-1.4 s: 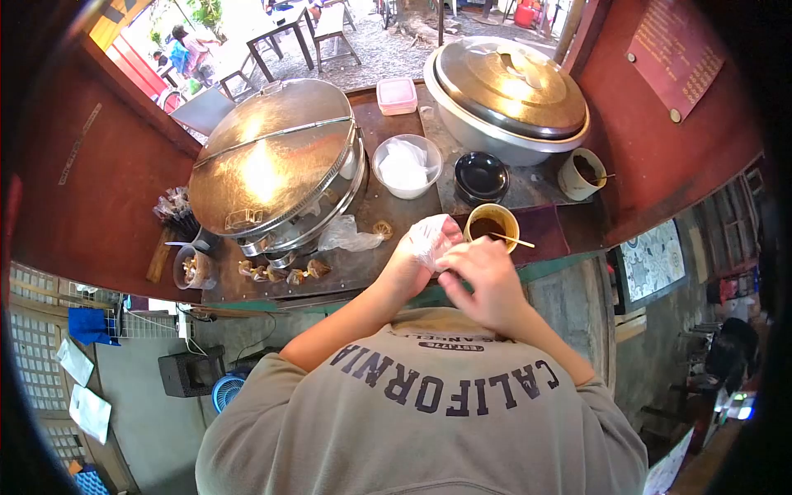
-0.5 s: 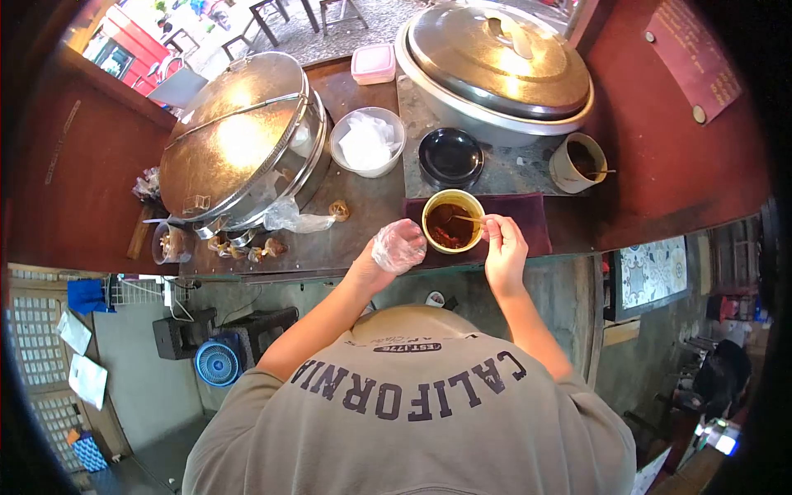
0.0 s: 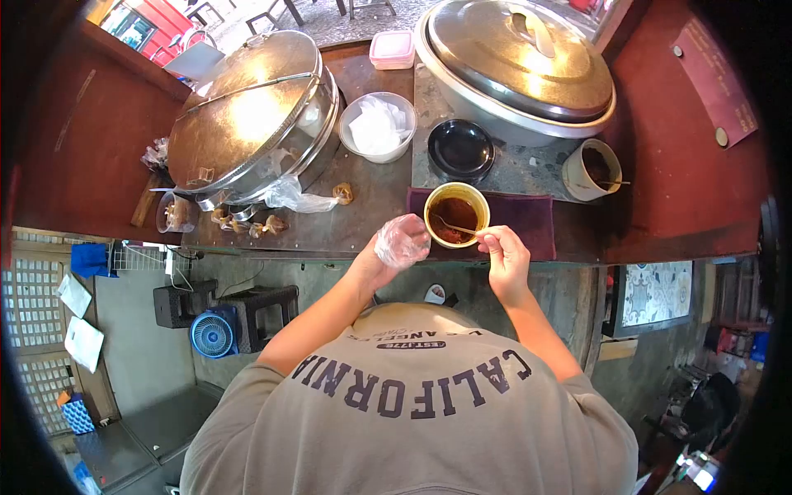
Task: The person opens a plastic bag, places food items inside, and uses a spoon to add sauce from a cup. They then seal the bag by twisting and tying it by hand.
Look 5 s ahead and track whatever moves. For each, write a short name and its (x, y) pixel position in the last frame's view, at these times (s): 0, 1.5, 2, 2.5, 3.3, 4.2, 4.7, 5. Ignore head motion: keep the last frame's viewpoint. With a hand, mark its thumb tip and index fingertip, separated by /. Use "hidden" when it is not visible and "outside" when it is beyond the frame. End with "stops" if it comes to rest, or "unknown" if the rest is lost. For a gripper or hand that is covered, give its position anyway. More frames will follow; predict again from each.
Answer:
long gold spoon: (462, 229) (474, 220) (422, 253) (441, 240) (467, 221) (453, 237) (448, 241) (465, 224)
right hand: (487, 234)/(481, 234) (529, 225)/(515, 224) (449, 279)/(446, 271) (491, 248)/(479, 250) (498, 222)/(489, 224) (507, 242)/(491, 242) (501, 243)/(485, 243) (523, 232)/(508, 229)

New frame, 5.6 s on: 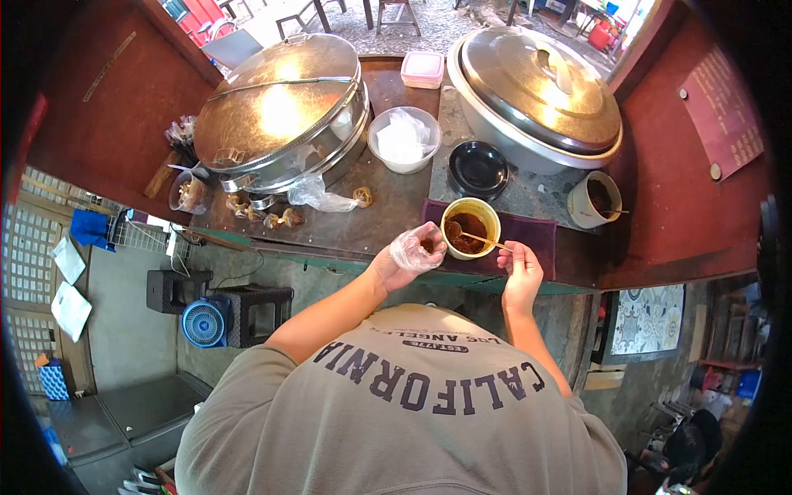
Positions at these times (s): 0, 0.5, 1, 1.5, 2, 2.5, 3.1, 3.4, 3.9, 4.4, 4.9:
clear plastic bag: (417, 249) (416, 250) (416, 250) (416, 249) (416, 249) (416, 249) (415, 250) (416, 250) (415, 249) (395, 240) (356, 219)
long gold spoon: (478, 238) (482, 236) (458, 247) (470, 242) (481, 233) (482, 236) (463, 245) (456, 248) (478, 235) (488, 241) (488, 241)
left hand: (422, 228)/(434, 229) (420, 229)/(433, 228) (416, 233)/(431, 226) (418, 231)/(433, 225) (420, 227)/(433, 227) (420, 227)/(435, 226) (415, 234)/(432, 226) (412, 236)/(432, 226) (415, 232)/(432, 226) (405, 211)/(414, 224) (351, 209)/(373, 201)
right hand: (519, 245)/(506, 243) (529, 247)/(516, 244) (502, 262)/(490, 260) (520, 251)/(506, 248) (510, 240)/(501, 238) (525, 245)/(514, 243) (509, 254)/(496, 253) (494, 271)/(489, 267) (529, 249)/(515, 245) (469, 249)/(460, 247) (392, 218)/(380, 223)

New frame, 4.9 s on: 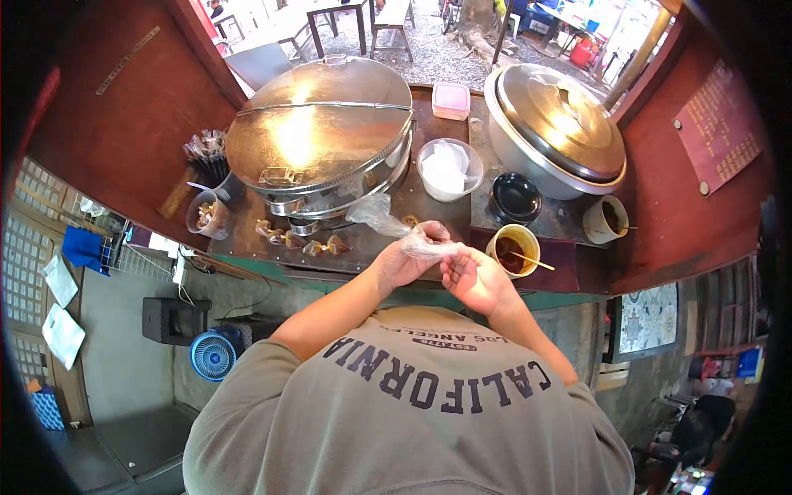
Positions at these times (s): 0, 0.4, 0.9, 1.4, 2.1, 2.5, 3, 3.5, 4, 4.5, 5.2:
clear plastic bag: (428, 246) (429, 228) (457, 206) (469, 198) (465, 210) (437, 205) (423, 197) (458, 259) (434, 298) (456, 233) (452, 270)
left hand: (427, 236)/(443, 229) (434, 267)/(443, 202) (471, 222)/(460, 179) (454, 197)/(441, 140) (495, 208)/(474, 223) (450, 185)/(443, 206) (428, 176)/(425, 174) (453, 274)/(461, 236) (456, 280)/(446, 295) (441, 256)/(445, 243) (444, 265)/(426, 266)
right hand: (462, 245)/(452, 249) (459, 210)/(447, 217) (453, 247)/(462, 209) (469, 232)/(461, 248) (458, 241)/(447, 244) (465, 232)/(459, 257) (454, 223)/(454, 249) (454, 253)/(452, 269) (453, 280)/(451, 287) (456, 258)/(456, 262) (451, 269)/(449, 266)

